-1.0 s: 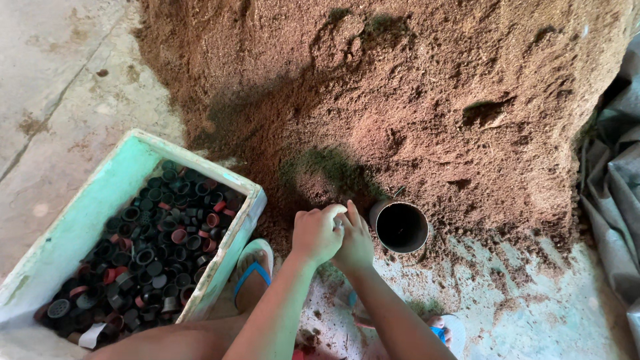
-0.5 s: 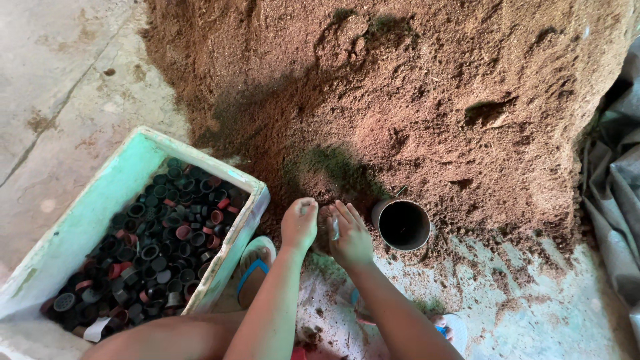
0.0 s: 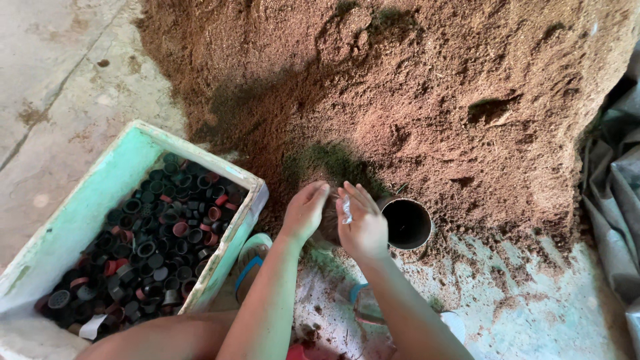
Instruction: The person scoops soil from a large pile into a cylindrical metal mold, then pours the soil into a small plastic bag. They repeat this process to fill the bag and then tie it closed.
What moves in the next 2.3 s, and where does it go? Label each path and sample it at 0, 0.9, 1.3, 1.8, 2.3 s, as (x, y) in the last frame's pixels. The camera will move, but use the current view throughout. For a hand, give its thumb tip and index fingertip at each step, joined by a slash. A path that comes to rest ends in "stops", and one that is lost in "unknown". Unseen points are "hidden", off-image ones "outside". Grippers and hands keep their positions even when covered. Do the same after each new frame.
left hand: (329, 186)/(329, 183) (323, 200)/(330, 204) (317, 207)/(321, 203) (314, 209)/(323, 210) (292, 196)/(305, 201)
right hand: (338, 200)/(339, 191) (329, 212)/(333, 203) (322, 222)/(337, 192) (327, 218)/(320, 210) (338, 204)/(333, 203)

